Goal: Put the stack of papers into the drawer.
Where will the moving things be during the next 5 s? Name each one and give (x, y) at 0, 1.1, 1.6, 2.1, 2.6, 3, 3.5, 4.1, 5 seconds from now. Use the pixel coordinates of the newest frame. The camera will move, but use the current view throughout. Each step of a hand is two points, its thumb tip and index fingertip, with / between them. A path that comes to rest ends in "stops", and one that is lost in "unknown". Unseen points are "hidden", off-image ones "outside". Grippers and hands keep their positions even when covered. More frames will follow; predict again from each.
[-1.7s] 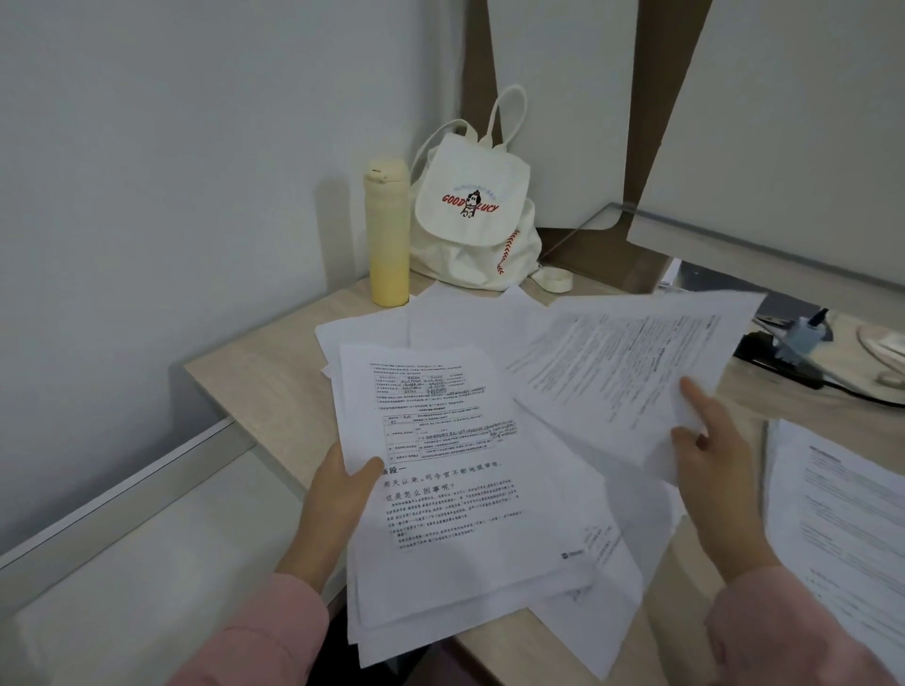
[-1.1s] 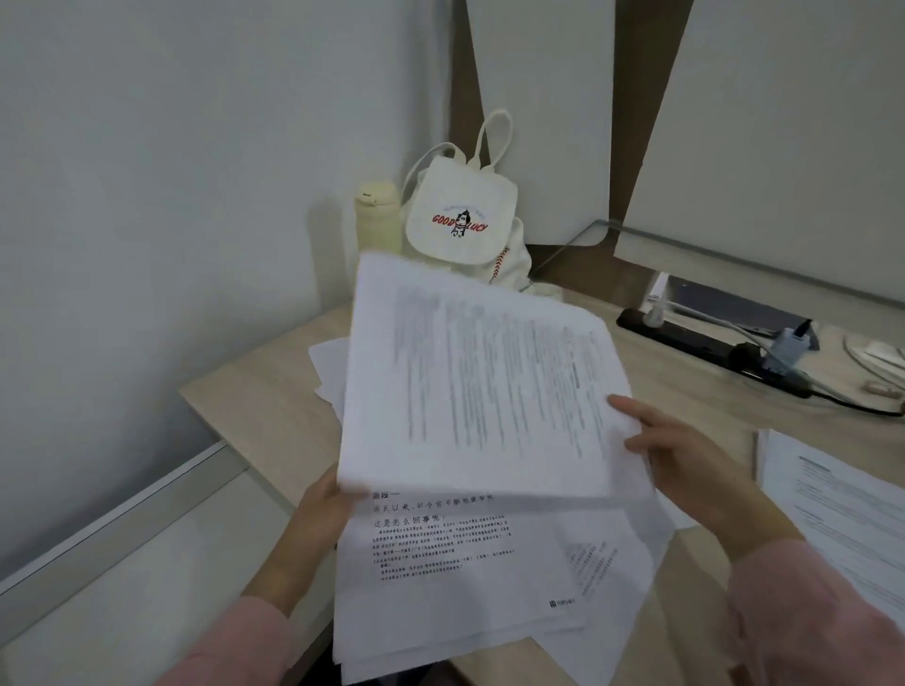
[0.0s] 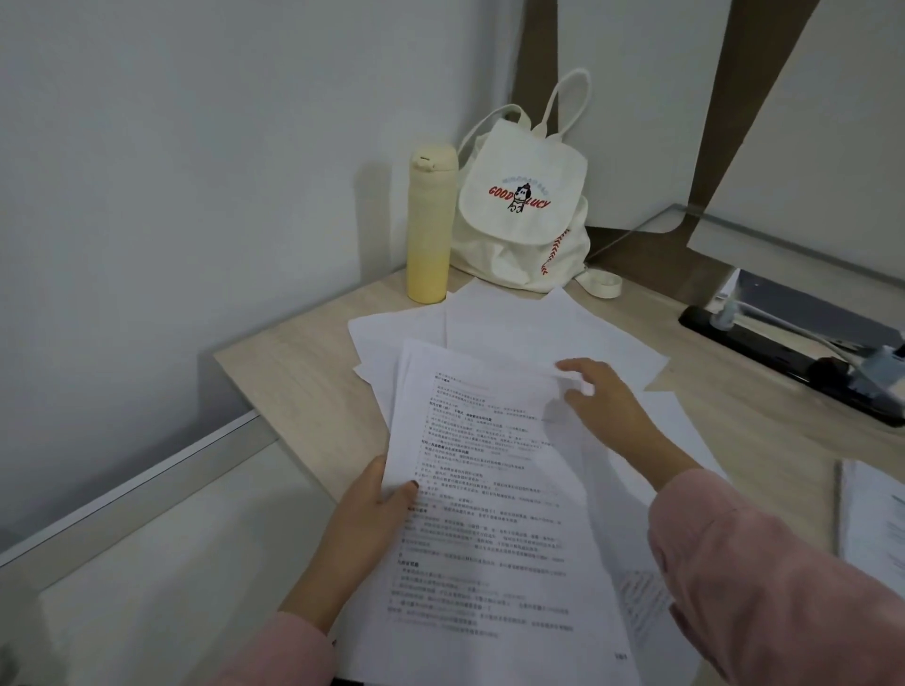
bundle of printed papers: (488, 523) (484, 524) (505, 531) (502, 560) (507, 530) (499, 529) (495, 529) (503, 552) (452, 543)
printed sheet of paper: (658, 453) (688, 464) (617, 383) (516, 495) (507, 522) (499, 524) (495, 520) hidden hidden
printed sheet of paper: (651, 608) (651, 608) (651, 608) (651, 608) (651, 608) (722, 596) (871, 433) (524, 569) (456, 546)
left hand: (416, 474)/(419, 446) (410, 475)/(416, 455) (425, 487)/(432, 466) (431, 469)/(431, 456) (425, 493)/(432, 463) (414, 494)/(425, 476) (415, 491)/(425, 467) (439, 470)/(431, 449) (385, 488)/(381, 459)
right hand: (570, 390)/(556, 368) (775, 477)/(755, 475) (744, 496)/(706, 442) (601, 612)/(558, 600) (662, 537)/(698, 500) (744, 497)/(746, 510) (899, 467)/(903, 478) (613, 547)/(625, 570) (581, 459)/(597, 422)

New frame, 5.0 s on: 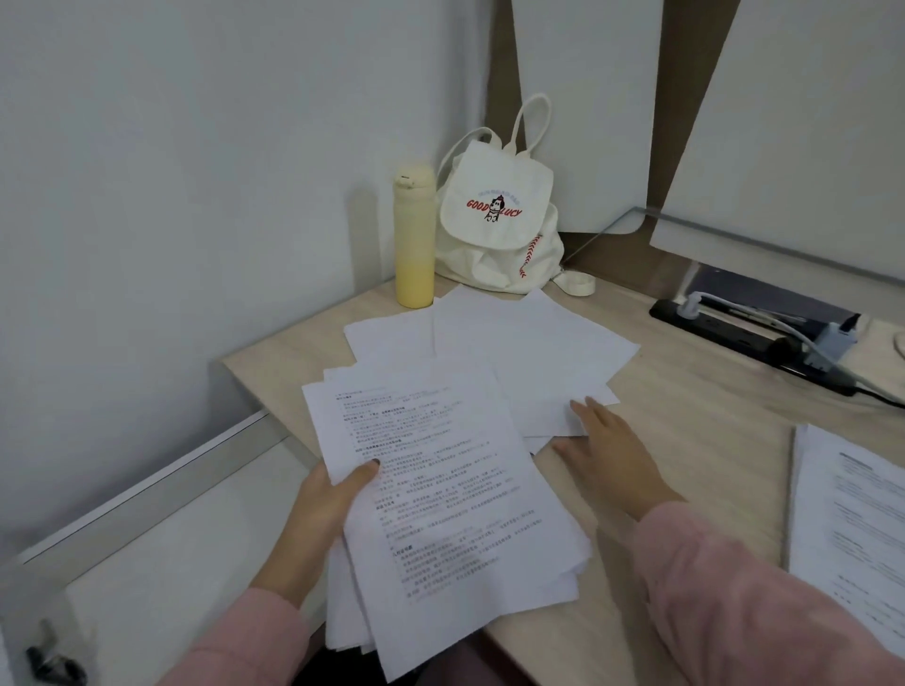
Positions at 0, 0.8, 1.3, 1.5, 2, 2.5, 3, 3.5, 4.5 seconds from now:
bundle of printed papers: (441, 509) (431, 486) (465, 486) (476, 492) (442, 520) (493, 529) (550, 539) (584, 379) (597, 380)
printed sheet of paper: (441, 502) (431, 477) (479, 491) (494, 500) (440, 521) hidden hidden hidden hidden
printed sheet of paper: (544, 413) (562, 391) (632, 290) (626, 333) (574, 491) (571, 516) (569, 540) (599, 400) (619, 385)
left hand: (379, 461)/(375, 440) (365, 455)/(368, 437) (405, 453)/(406, 431) (418, 459)/(421, 438) (414, 457)/(424, 460) (470, 485)/(474, 465) (491, 481)/(491, 457) (505, 386)/(506, 361) (523, 419)/(521, 387)
right hand: (556, 434)/(572, 402) (629, 409)/(632, 424) (793, 309)/(770, 306) (769, 375)/(747, 365) (750, 474)/(714, 454) (597, 378)/(568, 374) (615, 464)/(613, 459) (676, 404)/(655, 375) (676, 447)/(658, 432)

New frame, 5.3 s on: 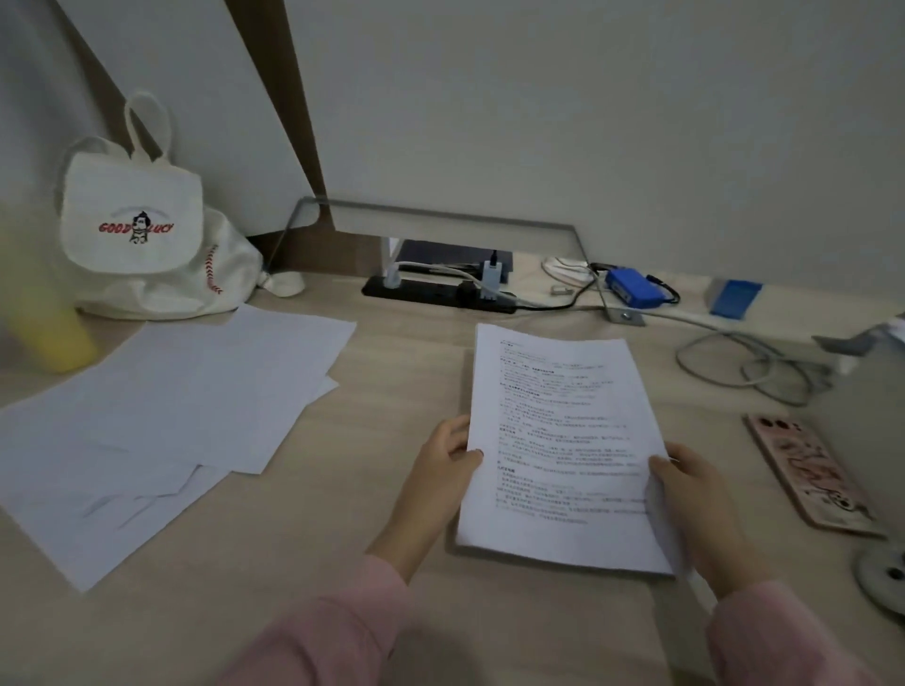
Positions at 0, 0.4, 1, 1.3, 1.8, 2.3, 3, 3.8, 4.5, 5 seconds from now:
printed sheet of paper: (240, 382) (240, 382) (240, 382) (240, 382) (318, 366) (264, 274) (239, 426) (141, 541) (119, 582) (140, 546)
printed sheet of paper: (120, 417) (120, 417) (92, 419) (69, 446) (100, 450) (74, 411) (79, 516) (100, 683) hidden hidden
left hand: (477, 454)/(481, 421) (487, 466)/(476, 433) (241, 442)/(186, 407) (228, 511)/(209, 448) (198, 558)/(201, 515) outside/(2, 478) (60, 577)/(64, 529) outside outside (11, 567)/(25, 538)
right hand: (660, 461)/(637, 453) (629, 481)/(622, 478) (453, 420)/(447, 390) (336, 450)/(336, 433) (384, 377)/(371, 383) (336, 316)/(320, 299) (287, 505)/(265, 491) (295, 501)/(276, 523) (204, 454)/(215, 462) (230, 455)/(230, 470)

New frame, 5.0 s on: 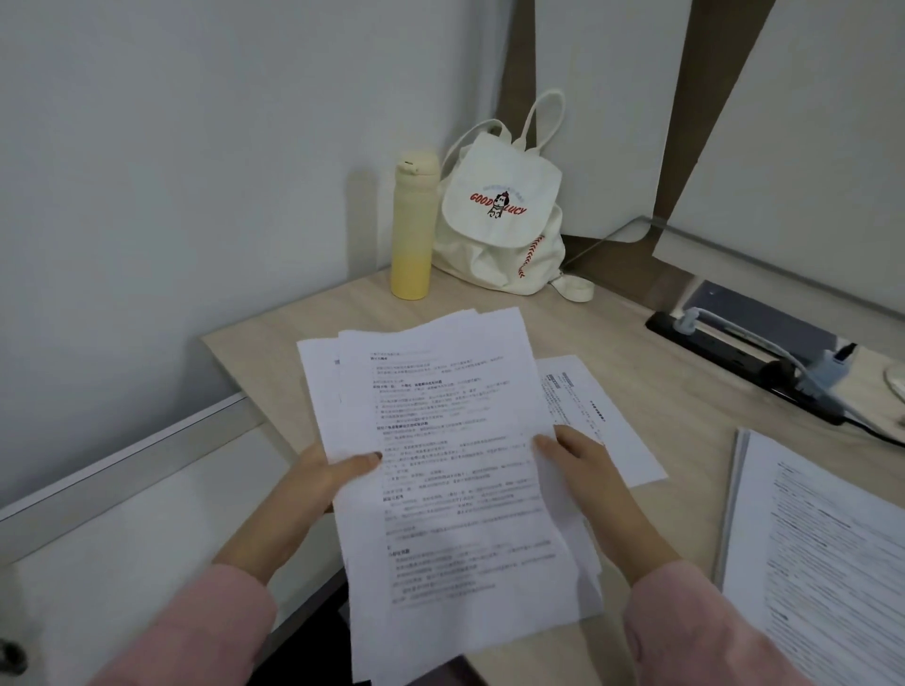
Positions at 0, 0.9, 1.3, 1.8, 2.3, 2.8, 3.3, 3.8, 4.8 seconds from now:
printed sheet of paper: (460, 481) (355, 499) (346, 527) (306, 525) hidden hidden hidden hidden hidden
printed sheet of paper: hidden (503, 460) (567, 376) (487, 556) (423, 543) (458, 505) (497, 500) (549, 527) (606, 377)
printed sheet of paper: (594, 417) (594, 417) (594, 417) (594, 417) (594, 417) (569, 489) (599, 440) (598, 398) hidden
left hand: (394, 450)/(394, 428) (274, 466)/(274, 454) (282, 474)/(290, 464) (336, 471)/(345, 470) (375, 487)/(390, 463) (398, 418)/(400, 405) (440, 409)/(446, 404) (475, 452)/(483, 437) (496, 389)/(491, 347)
right hand: (537, 440)/(529, 453) (562, 471)/(606, 459) (642, 417)/(641, 408) (566, 433)/(566, 443) (484, 400)/(490, 354) (566, 456)/(570, 426) (647, 494)/(643, 485) (588, 524)/(584, 487) (637, 428)/(627, 398)

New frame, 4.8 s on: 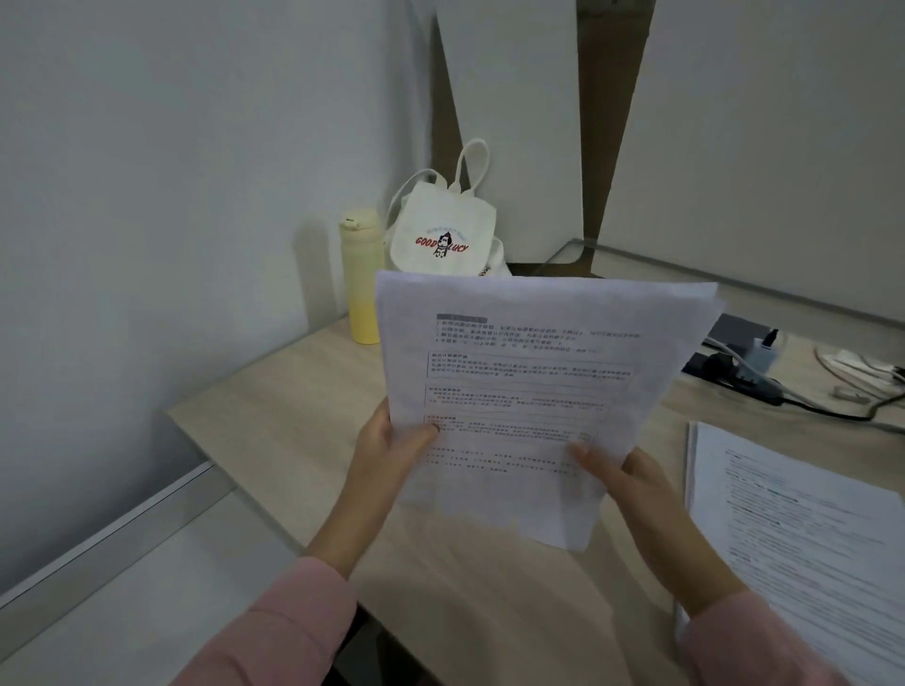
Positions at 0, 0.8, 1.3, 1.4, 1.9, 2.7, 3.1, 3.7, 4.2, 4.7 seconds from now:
thick stack of printed papers: (799, 545) (799, 545) (799, 545) (799, 545) (777, 601) (772, 407) (740, 478) (756, 495) (742, 427) (686, 513)
printed sheet of paper: (523, 403) (669, 489) (829, 590) (821, 610) hidden hidden hidden hidden hidden hidden
left hand: (443, 425)/(438, 385) (577, 462)/(578, 437) (724, 541)/(763, 530) (731, 556)/(754, 536) (609, 523)/(626, 511) (612, 394)/(603, 362) (611, 462)/(602, 430) (835, 377)/(763, 324) (657, 287)/(643, 302) (505, 468)/(511, 440)
right hand: (575, 441)/(564, 414) (770, 521)/(756, 497) outside outside (813, 599)/(809, 598) (788, 442)/(746, 410) (722, 493)/(712, 438) (724, 501)/(705, 445) (823, 511)/(764, 472) (737, 529)/(725, 478)

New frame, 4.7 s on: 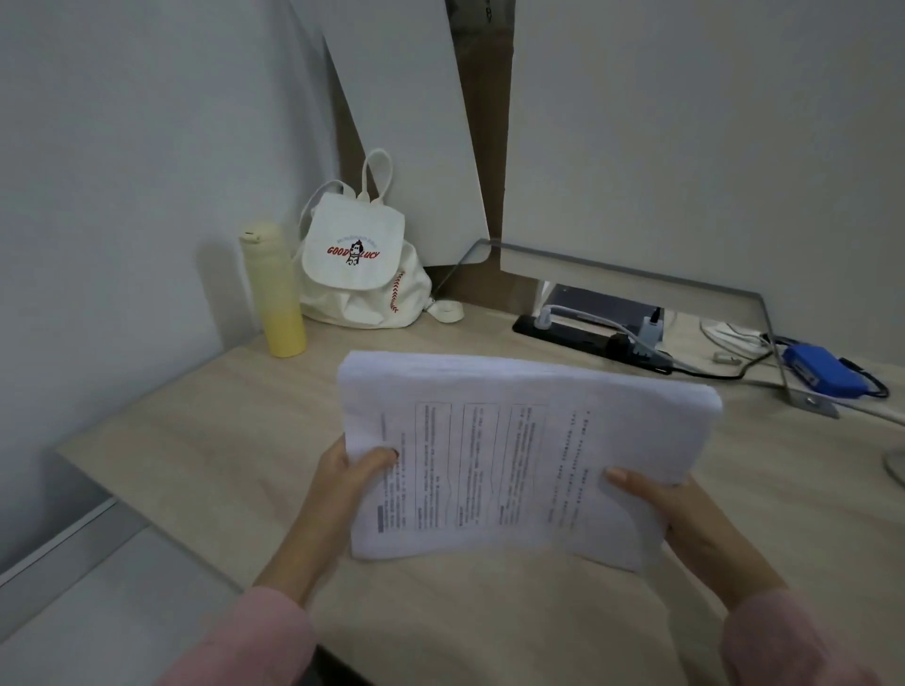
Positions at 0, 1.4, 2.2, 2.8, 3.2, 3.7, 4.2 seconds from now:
thick stack of printed papers: (516, 460) (476, 426) (474, 398) (205, 538) outside outside (76, 647)
left hand: (400, 453)/(409, 427) (390, 415)/(381, 396) (392, 412)/(392, 377) (96, 493)/(123, 488) outside outside outside
right hand: (599, 478)/(597, 436) (543, 508)/(531, 470) (551, 429)/(542, 396) (324, 484)/(298, 463) (122, 669)/(92, 660) outside/(110, 684) outside

